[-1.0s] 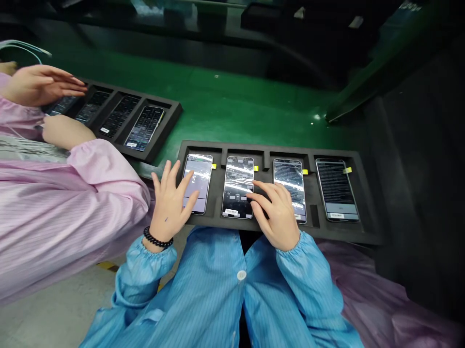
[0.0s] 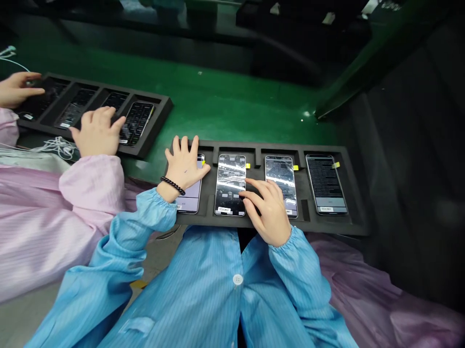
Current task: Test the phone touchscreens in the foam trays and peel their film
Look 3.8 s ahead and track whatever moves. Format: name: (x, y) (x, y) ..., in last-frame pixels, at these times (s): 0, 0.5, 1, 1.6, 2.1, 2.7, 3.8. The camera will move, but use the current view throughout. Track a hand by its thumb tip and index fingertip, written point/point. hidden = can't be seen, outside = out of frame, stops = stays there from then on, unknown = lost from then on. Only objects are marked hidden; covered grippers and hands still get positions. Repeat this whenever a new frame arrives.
left hand: (205, 163)/(196, 138) (205, 168)/(200, 138) (205, 175)/(202, 139) (176, 197)/(185, 181) (179, 191)/(189, 186) (181, 174)/(182, 154) (173, 168)/(176, 150)
right hand: (247, 198)/(239, 195) (246, 198)/(239, 196) (246, 198)/(239, 195) (246, 198)/(239, 195) (246, 197)/(239, 195) (247, 197)/(240, 195) (230, 167)/(228, 158)

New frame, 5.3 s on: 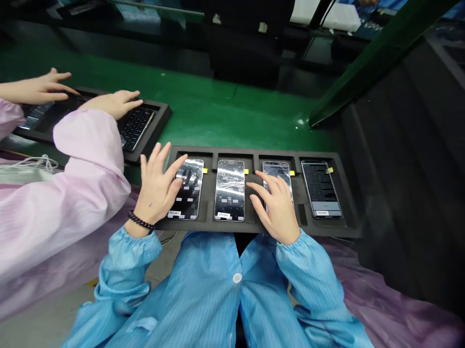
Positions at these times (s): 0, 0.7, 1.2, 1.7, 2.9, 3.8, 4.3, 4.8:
left hand: (182, 177)/(186, 156) (192, 175)/(198, 162) (173, 184)/(178, 164) (171, 189)/(179, 176) (166, 203)/(173, 185) (167, 204)/(174, 184) (181, 205)/(187, 187) (174, 209)/(182, 188)
right hand: (252, 194)/(246, 185) (271, 257)/(263, 259) unknown

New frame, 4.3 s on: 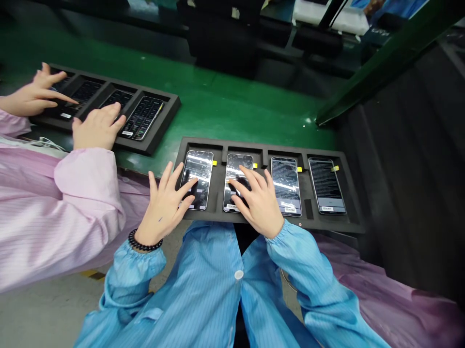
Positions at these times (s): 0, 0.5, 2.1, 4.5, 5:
left hand: (191, 196)/(196, 179) (185, 199)/(193, 179) (158, 220)/(178, 197) (195, 164)/(203, 156) (205, 162)/(212, 155)
right hand: (233, 195)/(230, 183) (249, 204)/(244, 195) (234, 214)/(228, 212) (283, 188)/(250, 176) (235, 164)/(229, 159)

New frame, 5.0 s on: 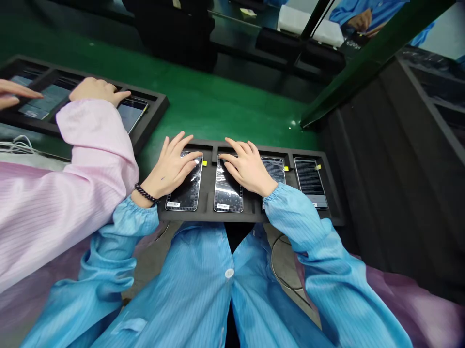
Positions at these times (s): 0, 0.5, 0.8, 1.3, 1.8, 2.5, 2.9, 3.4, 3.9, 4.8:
left hand: (195, 162)/(202, 155) (196, 162)/(203, 156) (197, 163)/(203, 157) (198, 163)/(202, 157) (195, 163)/(202, 155) (182, 164)/(182, 160) (182, 164)/(182, 158) (183, 163)/(181, 157) (183, 174)/(179, 165) (174, 219)/(172, 201)
right hand: (225, 163)/(220, 159) (226, 163)/(219, 159) (226, 163)/(219, 159) (225, 163)/(218, 158) (225, 163)/(218, 158) (243, 164)/(236, 159) (246, 165)/(238, 159) (247, 165)/(240, 161) (243, 175)/(240, 172) (244, 212)/(238, 209)

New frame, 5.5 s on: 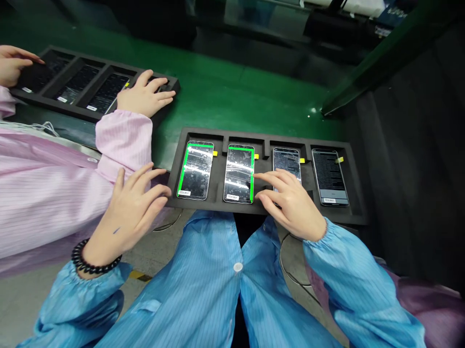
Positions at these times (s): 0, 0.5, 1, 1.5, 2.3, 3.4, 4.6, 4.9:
left hand: (164, 197)/(170, 198) (207, 156)/(212, 147) (213, 158)/(214, 149) (214, 166)/(215, 156) (212, 190)/(212, 173) (181, 203)/(198, 194) (195, 210)/(213, 200) (187, 213)/(209, 196)
right hand: (261, 194)/(257, 204) (239, 155)/(234, 151) (234, 155)/(230, 151) (232, 162)/(230, 159) (229, 187)/(227, 179) (247, 196)/(239, 200) (245, 208)/(236, 204) (266, 206)/(256, 205)

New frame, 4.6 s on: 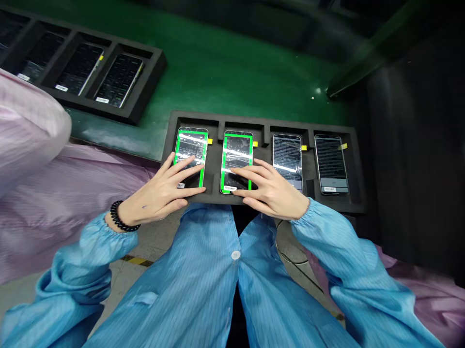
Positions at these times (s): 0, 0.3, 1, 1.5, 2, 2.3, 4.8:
left hand: (189, 203)/(209, 191) (181, 207)/(205, 188) (165, 68)/(179, 73) (170, 66)/(183, 75) (172, 68)/(185, 77) (172, 65)/(183, 78) (183, 77)/(179, 72)
right hand: (243, 199)/(234, 195) (265, 197)/(255, 196) (204, 199)/(200, 193) (176, 198)/(177, 192) (234, 185)/(226, 183) (229, 197)/(224, 194) unknown

